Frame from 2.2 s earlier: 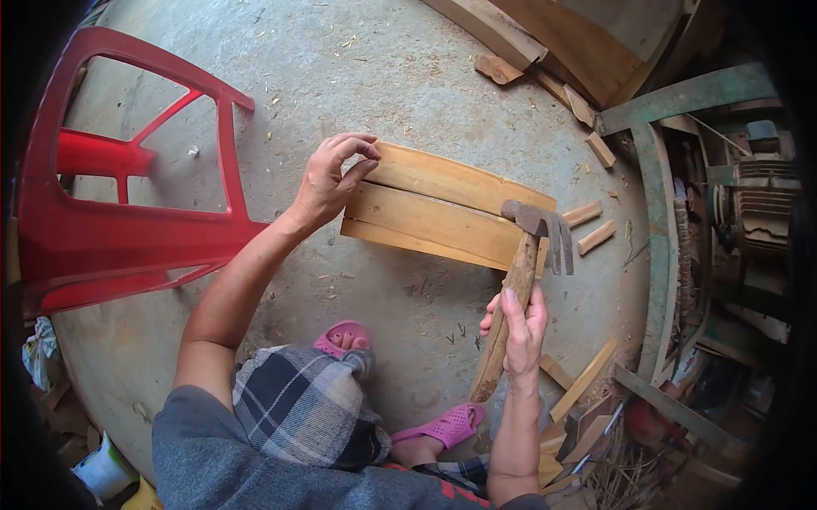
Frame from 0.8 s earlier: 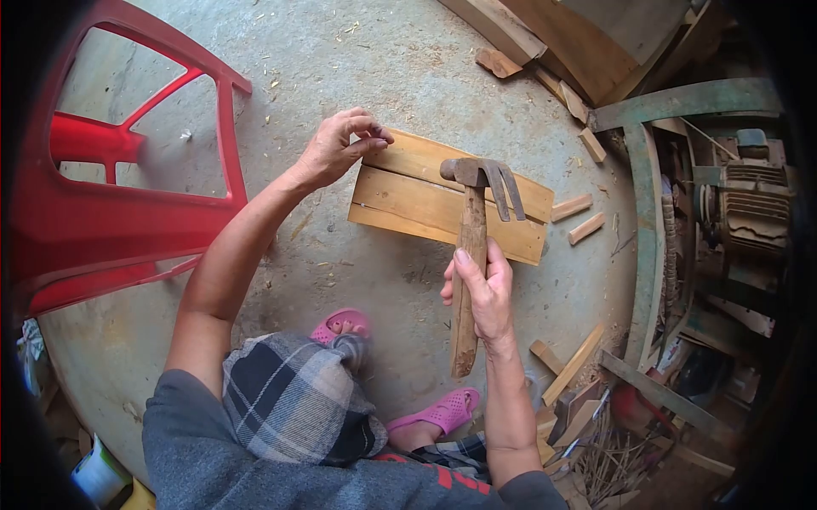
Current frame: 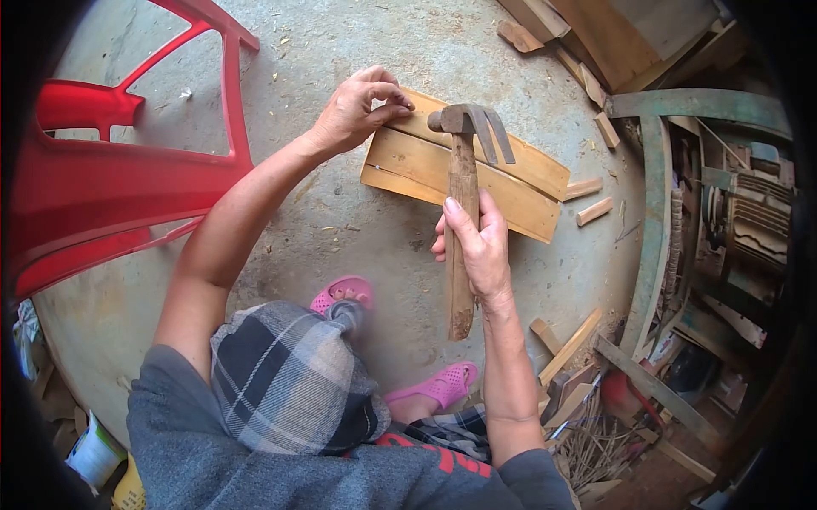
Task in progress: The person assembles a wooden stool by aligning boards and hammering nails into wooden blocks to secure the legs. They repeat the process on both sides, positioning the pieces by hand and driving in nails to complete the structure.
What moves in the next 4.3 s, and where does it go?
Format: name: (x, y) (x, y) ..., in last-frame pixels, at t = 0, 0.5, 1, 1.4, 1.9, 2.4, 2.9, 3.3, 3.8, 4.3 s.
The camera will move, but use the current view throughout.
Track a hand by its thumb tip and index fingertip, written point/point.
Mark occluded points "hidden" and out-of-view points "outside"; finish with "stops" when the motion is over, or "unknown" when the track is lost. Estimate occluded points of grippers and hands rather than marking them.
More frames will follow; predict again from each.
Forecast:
claw hammer with wooden handle: (462, 189) (455, 172) (462, 158) (461, 169) (487, 134) (484, 166) (477, 180) (477, 184) (473, 183) (450, 155)
left hand: (405, 111)/(406, 105) (406, 111)/(405, 105) (406, 113)/(405, 107) (384, 92)/(388, 78) (387, 120)/(383, 102) (406, 112)/(405, 105) (407, 95)/(409, 89) (408, 108)/(413, 105) stops
right hand: (448, 198)/(447, 206) (442, 185)/(439, 193) (444, 176)/(441, 177) (448, 175)/(443, 184) (485, 150)/(463, 159) (484, 173)/(466, 188) (476, 187)/(457, 196) (476, 189)/(458, 201) (473, 185)/(456, 192) (446, 160)/(439, 169)

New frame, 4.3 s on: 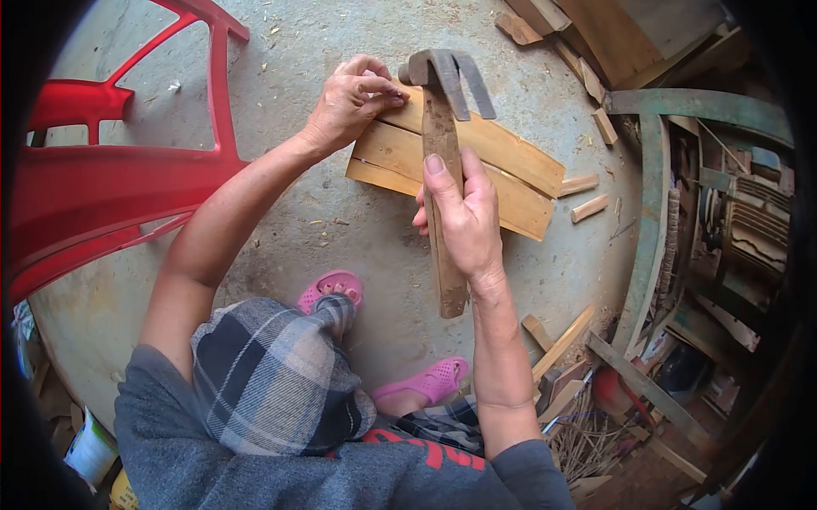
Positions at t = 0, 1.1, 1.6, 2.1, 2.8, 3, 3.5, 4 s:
claw hammer with wooden handle: (440, 150) (449, 158) (435, 149) (436, 142) (425, 156) (456, 101) (532, 87) (418, 152)
small metal nail: (401, 96) (384, 93) stops
left hand: (401, 101)/(401, 95) (376, 107)/(367, 84) (374, 99)/(369, 80) (368, 106)/(368, 88) (367, 103)/(369, 84) (364, 100)/(367, 84) (358, 98)/(367, 83) (355, 100)/(368, 86)
right hand: (435, 156)/(429, 165) (442, 155)/(434, 169) (432, 140)/(432, 162) (426, 140)/(427, 164) (406, 141)/(421, 161) (435, 118)/(442, 138) (502, 120)/(479, 121) (416, 141)/(426, 156)

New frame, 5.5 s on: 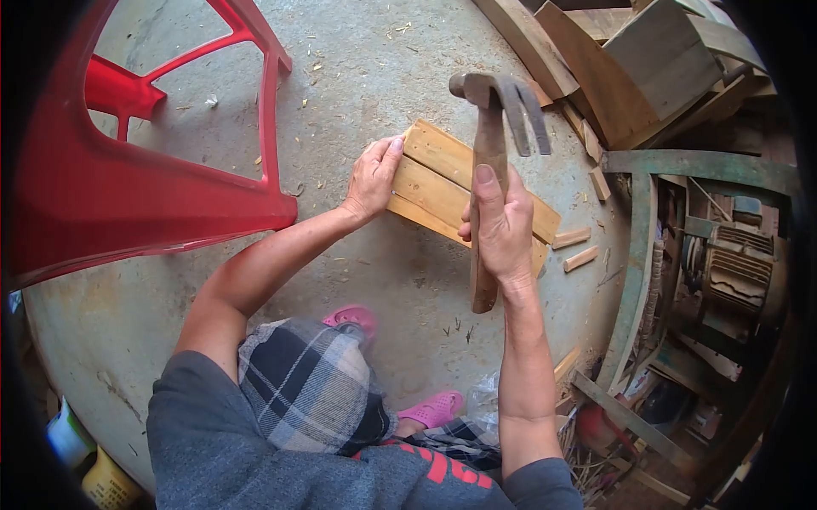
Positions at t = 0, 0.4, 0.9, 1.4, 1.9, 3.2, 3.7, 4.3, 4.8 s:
claw hammer with wooden handle: (490, 163) (464, 210) (444, 251) (557, 341) (530, 357) (509, 342) (511, 347) (526, 338) (531, 311)
left hand: (393, 141)/(402, 137) (383, 159)/(395, 156) (393, 226)/(374, 177) (441, 318)/(444, 312) (457, 320)/(456, 315) (535, 262)/(534, 256) stops
right hand: (485, 161)/(470, 181) (460, 214)/(449, 214) (431, 250)/(437, 236) (567, 337)/(540, 337) (543, 353)/(516, 358) (521, 338)/(498, 338) (520, 342)/(499, 347) (530, 339)/(511, 341) (518, 307)/(522, 305)

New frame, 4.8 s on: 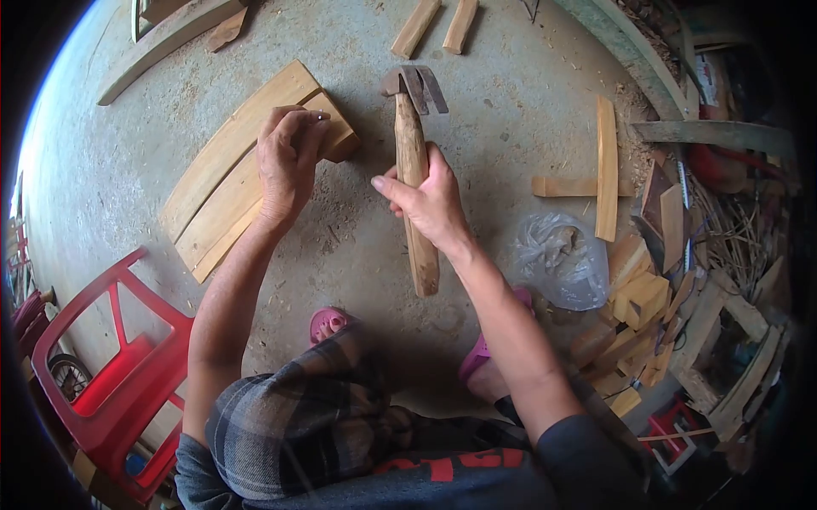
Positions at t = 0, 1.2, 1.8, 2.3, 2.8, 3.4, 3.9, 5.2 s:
claw hammer with wooden handle: (411, 156) (401, 167) (388, 153) (418, 177) (406, 174) (382, 154) (395, 169) (388, 169)
left hand: (323, 127)/(320, 120) (328, 127)/(326, 121) (333, 132)/(327, 121) (327, 150)/(309, 120) (341, 147)/(320, 123) (336, 133)/(329, 125) (320, 121)/(321, 115) (316, 140)/(312, 125)
right hand: (374, 180)/(399, 163) (373, 189)/(395, 174) (365, 192)/(388, 175) (401, 191)/(411, 190) (392, 185)/(402, 193) (368, 180)/(382, 183) (381, 187)/(394, 195) (371, 184)/(387, 192)

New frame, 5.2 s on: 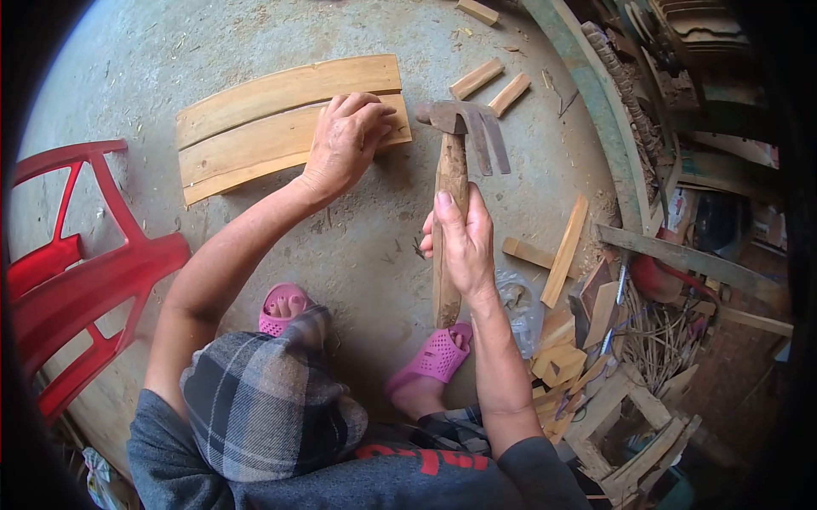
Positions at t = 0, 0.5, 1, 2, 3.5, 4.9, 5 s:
claw hammer with wooden handle: (451, 186) (492, 171) (494, 167) (439, 189) (433, 204) (480, 181) (488, 165)
left hand: (384, 131)/(388, 117) (385, 153)/(383, 118) (382, 148)/(384, 118) (385, 150)/(381, 126) (386, 158)/(381, 135) (383, 159)/(383, 83) (380, 160)/(381, 84)
right hand: (439, 191)/(433, 202) (481, 195)/(464, 203) (482, 190)/(464, 192) (426, 185)/(426, 194) (419, 196)/(419, 210) (492, 153)/(463, 171) (496, 143)/(470, 162)

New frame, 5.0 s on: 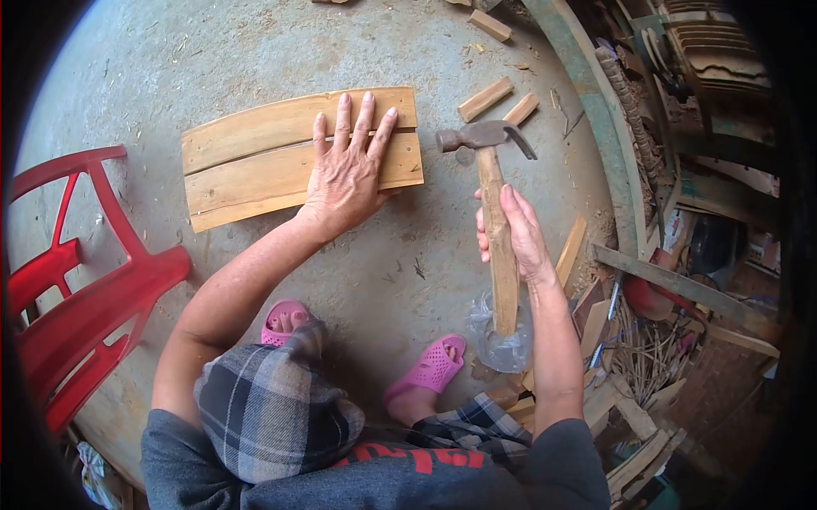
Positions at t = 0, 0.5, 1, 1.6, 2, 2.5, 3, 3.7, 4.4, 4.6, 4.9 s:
claw hammer with wooden handle: (494, 204) (490, 167) (459, 205) (492, 215) (451, 215) (413, 249) (414, 254) (470, 240) (494, 209) (505, 187) (506, 163)
right hand: (504, 185)/(477, 198) (501, 156)/(476, 172) (468, 202)/(454, 211) (511, 200)/(483, 207) (452, 177)/(429, 183) (405, 229)/(402, 218) (403, 242)/(400, 230) (481, 199)/(449, 191) (497, 168)/(483, 160) (487, 193)/(494, 173) (488, 179)/(497, 156)

